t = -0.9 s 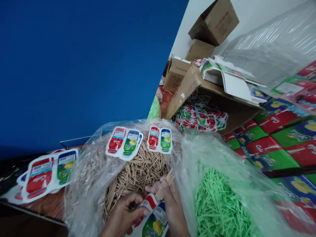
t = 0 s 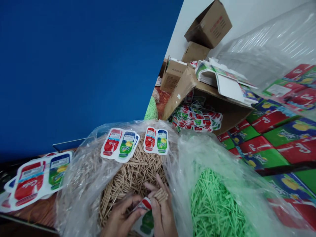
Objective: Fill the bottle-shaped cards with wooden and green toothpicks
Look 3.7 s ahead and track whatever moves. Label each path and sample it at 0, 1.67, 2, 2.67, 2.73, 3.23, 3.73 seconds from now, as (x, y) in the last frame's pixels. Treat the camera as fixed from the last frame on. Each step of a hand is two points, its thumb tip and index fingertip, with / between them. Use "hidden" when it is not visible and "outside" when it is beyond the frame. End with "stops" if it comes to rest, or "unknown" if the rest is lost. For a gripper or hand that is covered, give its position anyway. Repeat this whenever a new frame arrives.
red and green bottle-shaped card: (144, 218) (190, 216) (177, 223) (158, 233) (157, 232) (156, 231) hidden
left hand: (144, 207)/(146, 204) (198, 215)/(183, 207) unknown
right hand: (154, 199)/(147, 194) (219, 229)/(206, 223) outside/(202, 235) outside/(200, 224) outside/(196, 224) outside/(194, 226) outside/(204, 227)

